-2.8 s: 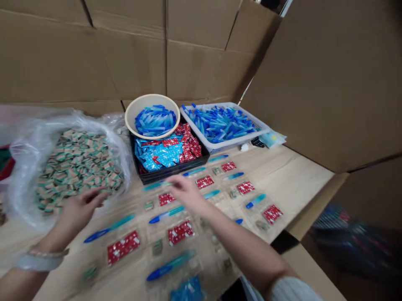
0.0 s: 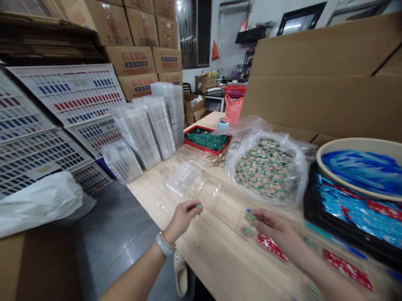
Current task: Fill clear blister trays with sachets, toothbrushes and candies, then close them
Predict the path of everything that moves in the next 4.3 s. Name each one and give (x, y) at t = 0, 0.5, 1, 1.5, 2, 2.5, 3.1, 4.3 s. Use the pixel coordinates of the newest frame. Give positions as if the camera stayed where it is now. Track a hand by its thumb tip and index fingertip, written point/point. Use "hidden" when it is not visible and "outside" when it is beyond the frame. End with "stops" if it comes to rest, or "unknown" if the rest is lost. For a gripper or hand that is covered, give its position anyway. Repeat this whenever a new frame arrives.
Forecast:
small beige and green sachet: (251, 217) (181, 189) (182, 190) (185, 192) (182, 192) (186, 212) (203, 275) (214, 286)
small beige and green sachet: (198, 202) (169, 186) (171, 186) (168, 180) (172, 174) (181, 186) (197, 219) (219, 232)
clear blister tray: (184, 178) (184, 178) (184, 178) (190, 183) (192, 185) (203, 207) (224, 277) (233, 286)
clear blister tray: hidden hidden hidden (189, 183) (191, 185) (202, 205) (222, 272) (231, 277)
right hand: (249, 219)/(246, 216) (184, 189)/(181, 191) (188, 189)/(182, 188) (195, 168)/(196, 172) (207, 177)/(205, 178) (220, 202)/(220, 194) (237, 244)/(231, 242) (237, 264)/(229, 257)

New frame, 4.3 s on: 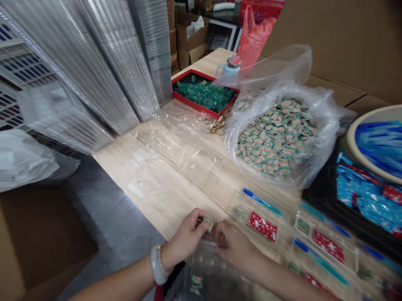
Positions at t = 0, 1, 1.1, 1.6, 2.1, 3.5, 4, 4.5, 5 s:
small beige and green sachet: (197, 284) (195, 290) (195, 290) (195, 289) (194, 289) (210, 201) (210, 200) (187, 181) (181, 175)
small beige and green sachet: (208, 223) (208, 227) (208, 228) (207, 230) (205, 230) hidden hidden (184, 258) (183, 253)
clear blister tray: (217, 272) (218, 274) (218, 275) (217, 274) (216, 273) (226, 207) (225, 206) (204, 187) (199, 181)
clear blister tray: (217, 273) (218, 276) (218, 277) (218, 276) (217, 275) (217, 275) (211, 275) (207, 270) (207, 265)
left hand: (211, 222)/(209, 223) (213, 225)/(211, 229) (213, 226)/(211, 230) (210, 227)/(211, 231) (208, 227)/(207, 230) (191, 276)/(194, 273) (183, 265)/(188, 266) (176, 275)/(186, 255) (177, 273)/(182, 250)
right hand: (223, 251)/(216, 243) (219, 258)/(214, 245) (219, 260)/(213, 245) (221, 262)/(216, 247) (225, 256)/(216, 247) (242, 200)/(236, 189) (239, 197)/(234, 188) (212, 176)/(208, 172) (201, 168)/(198, 161)

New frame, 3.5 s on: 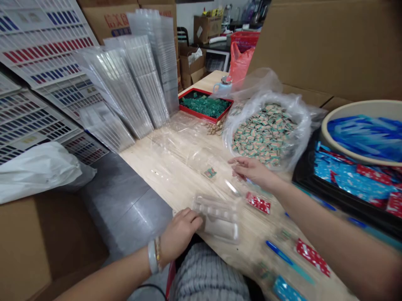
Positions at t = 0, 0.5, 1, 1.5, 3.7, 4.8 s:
small beige and green sachet: (210, 173) (210, 174) (193, 164) (188, 163) hidden hidden
clear blister tray: (221, 175) (221, 176) (206, 168) (202, 167) hidden hidden
clear blister tray: (217, 218) (212, 216) (209, 214) (209, 213) (272, 247) (272, 247)
left hand: (198, 227)/(201, 227) (192, 220)/(196, 222) (187, 229)/(194, 215) (188, 229)/(191, 211) outside unknown
right hand: (232, 168)/(228, 164) (230, 168)/(228, 165) (211, 159)/(209, 156) (203, 156)/(201, 153) (365, 179)/(383, 147) unknown

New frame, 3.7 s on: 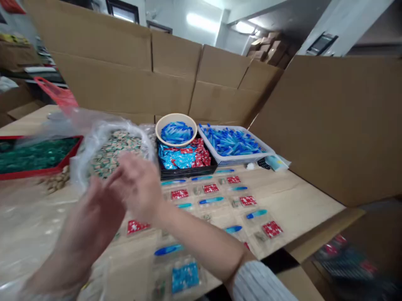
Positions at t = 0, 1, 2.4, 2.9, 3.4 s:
blister tray with toothbrush and red candy: (264, 226) (278, 227) (247, 178) (252, 177) (255, 176)
right hand: (116, 191)/(114, 165) (283, 215)/(282, 213) (251, 173)/(248, 178) (249, 174)/(249, 168) (252, 179)/(253, 170)

